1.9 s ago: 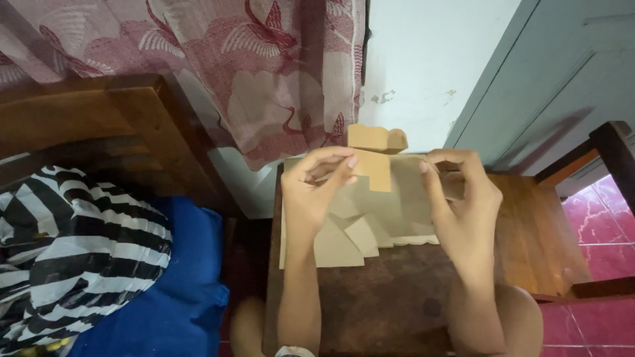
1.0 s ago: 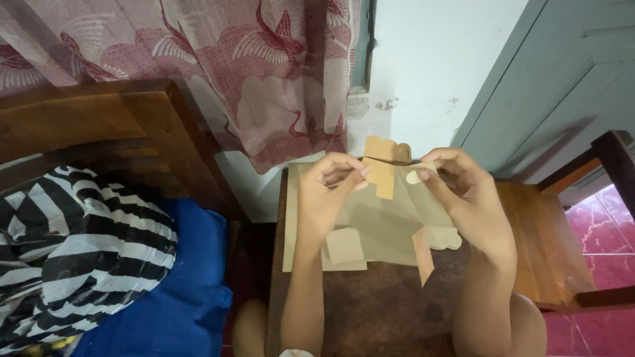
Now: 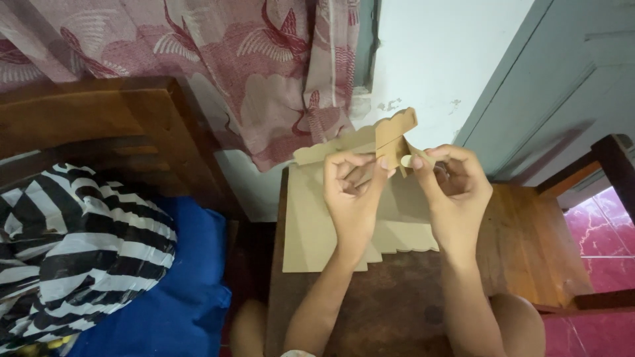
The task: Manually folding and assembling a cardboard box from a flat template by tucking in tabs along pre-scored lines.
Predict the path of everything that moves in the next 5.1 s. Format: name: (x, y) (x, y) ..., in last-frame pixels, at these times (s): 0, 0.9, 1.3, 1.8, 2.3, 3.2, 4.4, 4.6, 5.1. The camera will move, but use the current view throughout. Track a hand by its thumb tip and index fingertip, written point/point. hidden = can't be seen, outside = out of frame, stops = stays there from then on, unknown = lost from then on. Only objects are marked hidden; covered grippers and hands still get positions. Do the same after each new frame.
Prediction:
brown cardboard box with scalloped lid: (392, 178) (377, 178) (384, 174) (381, 154) (379, 157) (384, 157) (369, 161) (361, 158) (362, 154)
left hand: (384, 159)/(362, 165) (357, 156)/(347, 145) (375, 161)/(329, 128) (392, 168)/(359, 145) (395, 174)/(366, 156) (403, 180)/(385, 168) (395, 170)/(363, 153) (386, 168)/(353, 153) (381, 166)/(352, 155)
right hand: (413, 158)/(430, 154) (396, 161)/(410, 159) (408, 155)/(422, 153) (413, 156)/(431, 157) (410, 160)/(432, 159) (412, 167)/(442, 164) (416, 165)/(419, 153) (407, 171)/(421, 159) (391, 174)/(399, 180)

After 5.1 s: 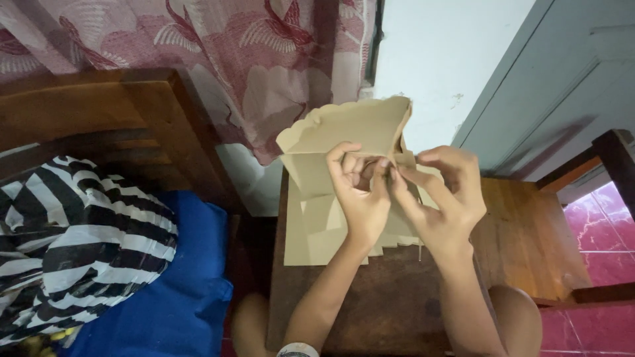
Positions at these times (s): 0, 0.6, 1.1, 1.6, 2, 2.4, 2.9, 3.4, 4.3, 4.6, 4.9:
brown cardboard box with scalloped lid: (365, 147) (370, 147) (378, 154) (383, 156) (392, 147) (391, 146) (391, 153) (397, 165) (392, 173) (388, 175) (383, 185)
left hand: (384, 159)/(355, 148) (376, 163)/(352, 154) (366, 168)/(345, 153) (381, 160)/(361, 134) (401, 174)/(394, 143) (381, 160)/(385, 141) (383, 164)/(382, 137) (356, 152)/(354, 117) (325, 148)/(327, 139) (339, 149)/(338, 134) (344, 157)/(344, 144)
right hand: (394, 167)/(403, 173) (396, 166)/(400, 183) (393, 182)/(421, 168) (393, 182)/(418, 159) (397, 168)/(419, 139) (387, 173)/(409, 140) (379, 184)/(404, 147) (407, 180)/(429, 146) (454, 143)/(450, 127) (440, 145)/(491, 116) (412, 168)/(426, 131)

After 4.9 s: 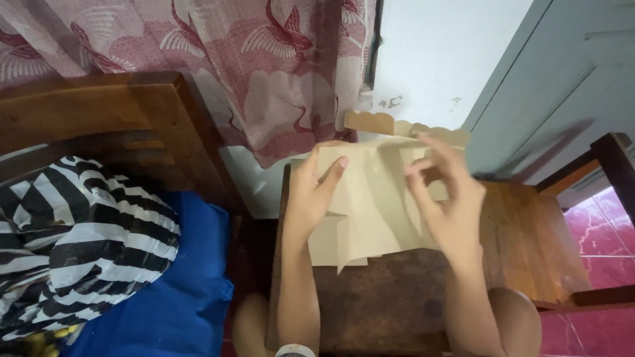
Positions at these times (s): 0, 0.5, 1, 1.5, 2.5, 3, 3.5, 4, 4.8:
brown cardboard box with scalloped lid: (382, 186) (387, 185) (381, 171) (394, 150) (384, 162) (383, 162) (376, 173) (376, 179) (382, 156)
left hand: (344, 158)/(344, 145) (355, 167)/(351, 158) (348, 149)/(348, 147) (388, 176)/(366, 159) (381, 162)/(352, 159) (378, 156)/(361, 151) (322, 158)/(320, 147) (335, 149)/(330, 155) (354, 145)/(349, 157)
right hand: (410, 170)/(424, 133) (415, 166)/(413, 166) (401, 167)/(418, 138) (404, 165)/(426, 144) (405, 166)/(445, 138) (403, 162)/(434, 139) (412, 157)/(437, 150) (391, 165)/(410, 164) (394, 156)/(421, 111)

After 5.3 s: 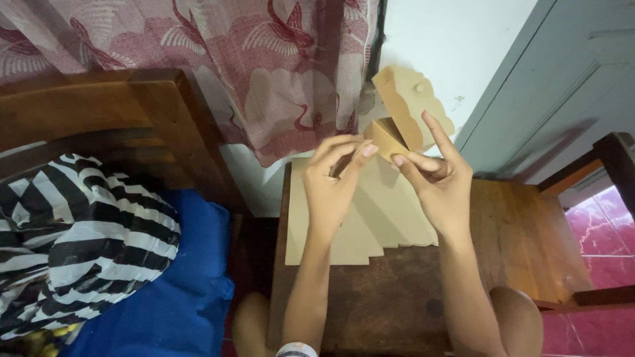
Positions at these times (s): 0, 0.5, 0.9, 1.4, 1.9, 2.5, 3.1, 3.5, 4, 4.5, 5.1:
brown cardboard box with scalloped lid: (392, 149) (412, 146) (419, 149) (442, 157) (450, 152) (447, 154) (452, 158) (447, 157) (437, 152) (436, 152) (444, 159)
left hand: (373, 148)/(371, 142) (394, 152)/(390, 149) (392, 153)/(390, 148) (379, 146)/(381, 145) (388, 156)/(386, 154) (404, 178)/(391, 158) (397, 157)/(394, 159) (397, 157)/(394, 168) (391, 158)/(381, 164) (381, 171)/(382, 155) (387, 169)/(387, 152)
right hand: (399, 158)/(428, 112) (409, 163)/(435, 122) (407, 166)/(431, 129) (403, 163)/(429, 132) (398, 165)/(413, 144) (403, 160)/(417, 143) (406, 157)/(429, 134) (409, 155)/(433, 139) (394, 153)/(403, 139) (394, 165)/(399, 147) (396, 165)/(399, 145)

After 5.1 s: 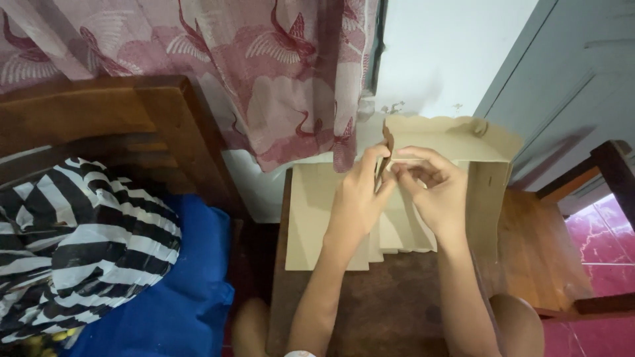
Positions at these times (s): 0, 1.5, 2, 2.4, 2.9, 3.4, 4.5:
brown cardboard box with scalloped lid: (442, 164) (440, 149) (439, 162) (434, 168) (401, 176) (404, 170) (424, 169)
left hand: (386, 174)/(386, 156) (395, 159)/(392, 156) (383, 160)/(381, 152) (372, 163)/(373, 131) (348, 156)/(349, 126) (344, 157)/(341, 128) (368, 159)/(365, 159)
right hand: (394, 170)/(397, 150) (397, 162)/(403, 139) (389, 163)/(402, 135) (384, 166)/(394, 139) (409, 321)/(398, 312) (375, 196)/(369, 192) (373, 156)/(375, 154)

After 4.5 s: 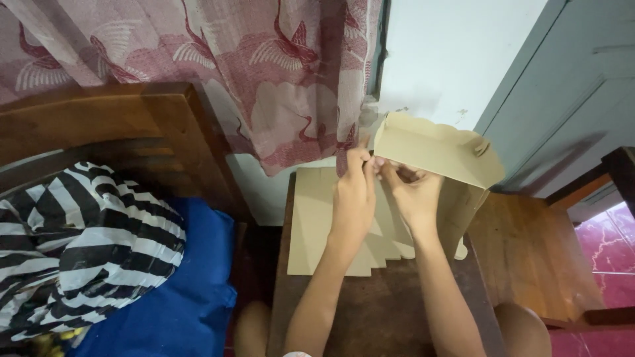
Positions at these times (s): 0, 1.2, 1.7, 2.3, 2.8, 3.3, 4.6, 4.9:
brown cardboard box with scalloped lid: (429, 174) (431, 171) (424, 172) (401, 185) (401, 189) (399, 187) (406, 183) (397, 181)
left hand: (372, 164)/(369, 163) (377, 171)/(386, 140) (374, 169)/(378, 132) (339, 157)/(347, 125) (332, 154)/(335, 121) (328, 157)/(333, 124) (346, 177)/(340, 130) (347, 173)/(336, 133)
right hand: (377, 160)/(379, 159) (382, 160)/(388, 151) (374, 166)/(377, 150) (449, 203)/(471, 149) (514, 201)/(503, 158) (452, 272)/(464, 161) (464, 195)/(494, 128) (445, 190)/(455, 133)

